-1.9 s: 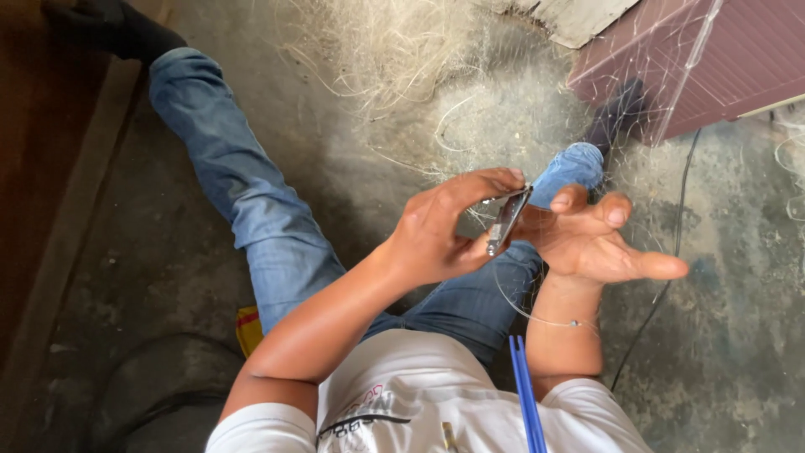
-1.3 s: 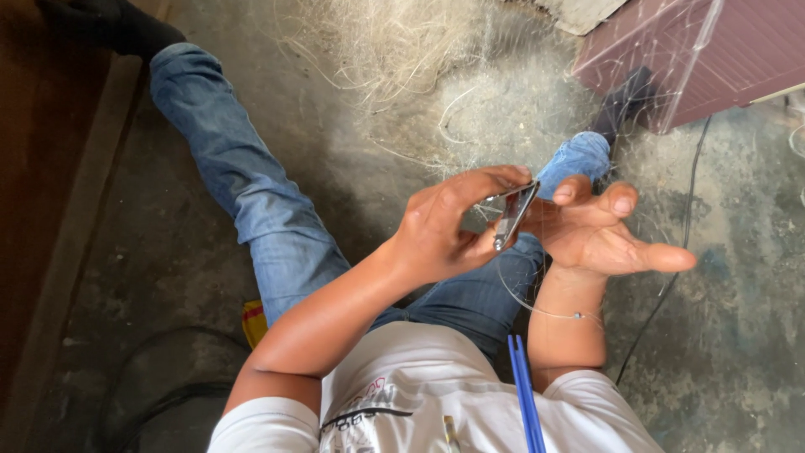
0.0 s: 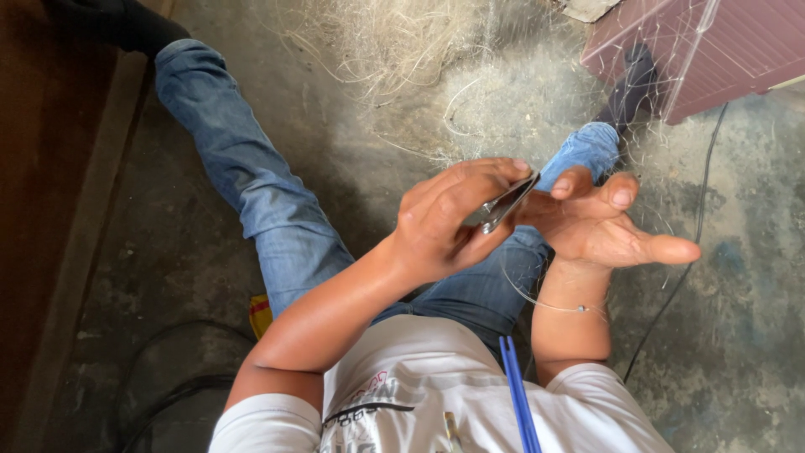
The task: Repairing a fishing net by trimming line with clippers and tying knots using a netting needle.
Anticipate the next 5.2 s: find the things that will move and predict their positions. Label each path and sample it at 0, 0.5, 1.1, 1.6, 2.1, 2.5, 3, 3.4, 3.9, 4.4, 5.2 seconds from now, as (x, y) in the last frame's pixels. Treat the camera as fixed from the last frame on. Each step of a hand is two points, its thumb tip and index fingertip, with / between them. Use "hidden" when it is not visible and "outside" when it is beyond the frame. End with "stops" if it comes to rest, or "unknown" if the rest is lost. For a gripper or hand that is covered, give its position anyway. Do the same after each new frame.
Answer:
metal nail clippers: (506, 201) (439, 246) (406, 268) stops
blue netting needle: (521, 400) (521, 400) (483, 114) (460, 96) (445, 104) (453, 105) (456, 106) (454, 105) (462, 117) (458, 120) (455, 119)
translucent nylon fishing net: (463, 88) (465, 63) (473, 27) (465, 11) (451, 11) (450, 8) (444, 7) (456, 5) (455, 1) (453, 2) (449, 11)
left hand: (515, 208)/(503, 188) (382, 263)/(385, 250) (489, 125)/(497, 120) (495, 112)/(495, 112) (471, 118)/(473, 117) (477, 120)/(481, 119) (483, 120)/(484, 124) (479, 119)/(478, 124) (491, 128)/(492, 129) (487, 129)/(484, 136) (484, 129)/(482, 134)
right hand: (695, 253)/(621, 206) (701, 235)/(634, 183) (688, 204)/(638, 150) (619, 176)/(598, 136) (526, 137)/(559, 135) (572, 129)/(586, 130) (573, 111)/(585, 99) (563, 119)/(572, 104) (557, 108)/(574, 115) (531, 83)/(529, 67) (540, 103)/(539, 89)

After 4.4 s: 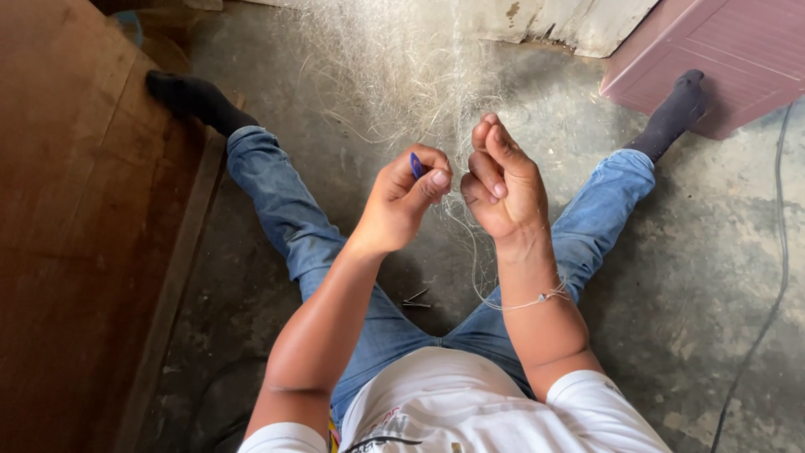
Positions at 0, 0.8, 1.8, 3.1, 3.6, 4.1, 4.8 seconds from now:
blue netting needle: (418, 169) (416, 168) (429, 172) (612, 395) (500, 150) (434, 166) (416, 167)
translucent nylon fishing net: (409, 82) (404, 89) (409, 87) (410, 123) (413, 101) (415, 81) (397, 105)
left hand: (448, 172)/(449, 179) (445, 173)/(447, 177) (461, 171)/(465, 176) (564, 364)/(574, 350) (495, 165)/(504, 146) (460, 150)/(467, 149) (344, 157)/(452, 112)
right hand: (492, 130)/(488, 118) (498, 146)/(493, 135) (520, 149)/(538, 153) (533, 151)/(549, 160) (485, 164)/(509, 177) (496, 160)/(517, 170) (454, 192)/(467, 176)

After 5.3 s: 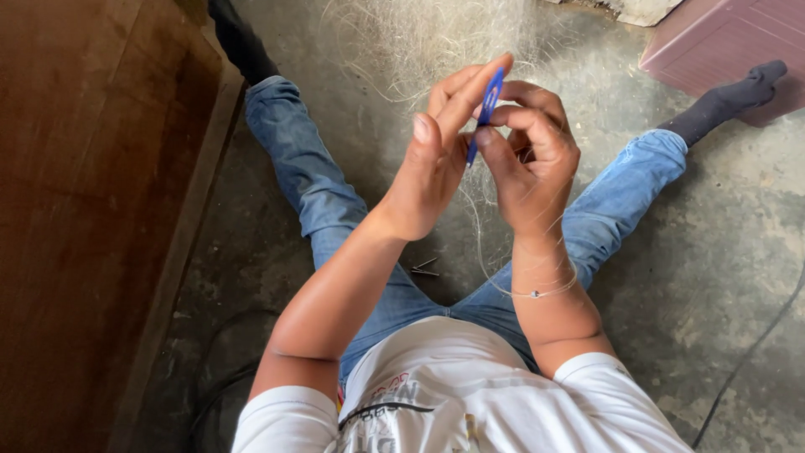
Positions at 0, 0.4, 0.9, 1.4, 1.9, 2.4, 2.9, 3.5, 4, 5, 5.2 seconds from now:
blue netting needle: (485, 115) (504, 118) (518, 96) (450, 107) (149, 115) (540, 94) (493, 112) (488, 150) (487, 159) (483, 97) (482, 91)
translucent nylon fishing net: (440, 48) (457, 47) (476, 48) (479, 57) (480, 55) (473, 26) (465, 35) (448, 42) (453, 41) (450, 34) (461, 40)
left hand: (423, 125)/(502, 68) (488, 116)/(497, 100) (506, 110)/(510, 103) (472, 115)/(470, 125) (137, 91)/(160, 84) (569, 99)/(571, 96) (499, 112)/(505, 106) (477, 131)/(478, 131) (473, 131)/(482, 135) (491, 102)/(491, 98) (498, 104)/(495, 99)
right hand: (484, 125)/(482, 122) (504, 125)/(504, 124) (503, 124)/(507, 121) (565, 131)/(556, 130) (614, 146)/(633, 125) (588, 143)/(589, 131) (577, 98)/(566, 96) (544, 95)/(532, 99) (526, 97)/(505, 96) (493, 129)/(521, 130) (494, 132)/(527, 136)

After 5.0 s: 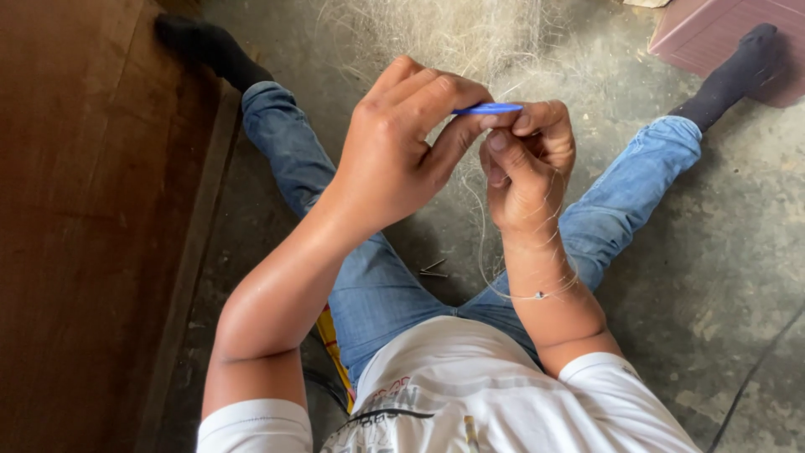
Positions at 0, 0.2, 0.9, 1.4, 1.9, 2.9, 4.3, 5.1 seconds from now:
blue netting needle: (482, 109) (480, 105) (672, 374) (487, 167) (477, 167) (372, 201) (319, 219) (481, 142)
translucent nylon fishing net: (447, 40) (458, 46) (467, 58) (465, 57) (459, 57) (460, 58) (462, 55) (450, 44)
left hand: (490, 115)/(490, 109) (496, 119)/(494, 112) (635, 317)/(631, 309) (505, 163)/(511, 162) (493, 161)/(499, 162) (396, 192)/(402, 197) (340, 208)/(346, 221) (457, 145)/(469, 134)
right hand: (495, 135)/(524, 134) (497, 139)/(530, 141) (562, 187)/(563, 158) (533, 160)/(561, 161) (525, 154)/(555, 156) (537, 139)/(563, 134) (542, 135)/(566, 130) (542, 134)/(567, 130)

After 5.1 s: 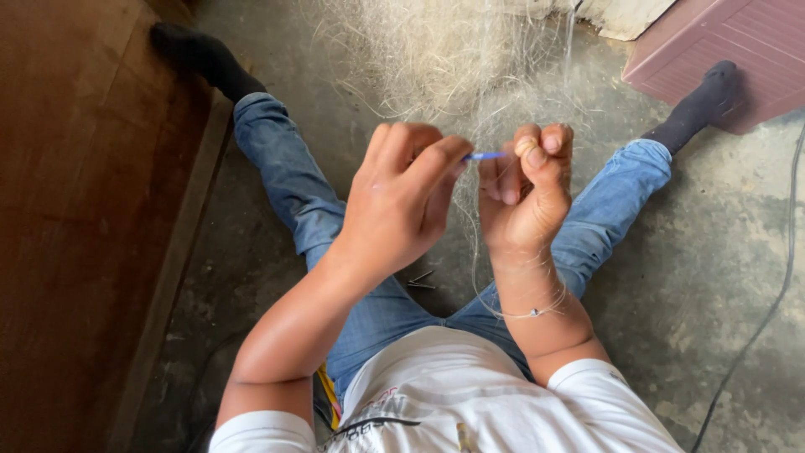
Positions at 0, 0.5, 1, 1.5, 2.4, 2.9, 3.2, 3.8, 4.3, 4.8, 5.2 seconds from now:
blue netting needle: (478, 156) (504, 139) (548, 246) (456, 210) (442, 235) (456, 228) (442, 213) (465, 196) (462, 261) (471, 268) (461, 206)
translucent nylon fishing net: (447, 65) (443, 64) (439, 67) (436, 76) (442, 75) (444, 92) (445, 98) stops
left hand: (455, 158)/(467, 148) (478, 147)/(490, 125) (536, 260)/(563, 251) (466, 229)/(470, 211) (448, 243)/(450, 225) (444, 241)/(449, 207) (450, 218)/(441, 208) (438, 206)/(451, 186) (459, 275)/(439, 275) (454, 255)/(452, 244) (459, 209)/(465, 182)
right hand: (531, 151)/(554, 148) (515, 153)/(538, 154) (504, 144)/(531, 149) (512, 158)/(537, 153) (511, 163)/(536, 157) (502, 160)/(527, 160) (503, 161)/(529, 162) (501, 167)/(528, 167) (506, 169)/(531, 168) stops

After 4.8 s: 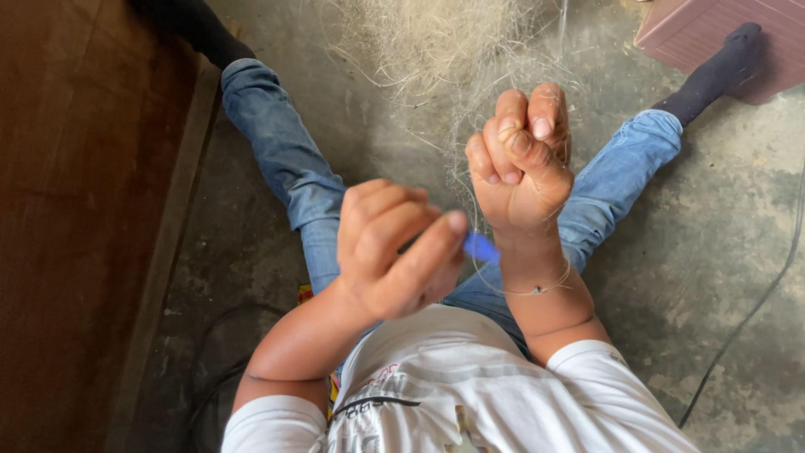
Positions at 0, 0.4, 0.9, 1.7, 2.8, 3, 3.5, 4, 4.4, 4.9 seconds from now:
blue netting needle: (474, 245) (464, 177) (468, 173) (411, 374) hidden hidden (420, 158) (470, 148) (462, 213) (403, 205)
translucent nylon fishing net: (450, 57) (451, 58) (453, 56) (450, 38) (477, 88) (467, 62) (433, 27) stops
left hand: (455, 232)/(454, 219) (462, 181)/(469, 151) (462, 174)/(471, 157) (411, 389)/(392, 399) (435, 250)/(431, 235) (428, 239)/(422, 226) (423, 167)/(441, 138) (454, 175)/(460, 104) (451, 223)/(457, 208) (413, 208)/(407, 213)
right hand: (513, 139)/(541, 137) (514, 141)/(542, 141) (513, 142)/(543, 143) (536, 121)/(558, 121) (656, 74)/(648, 65) (663, 50)/(665, 26) (512, 142)/(505, 137) (467, 166)/(477, 136) (465, 249)/(459, 245) (470, 253)/(467, 224)

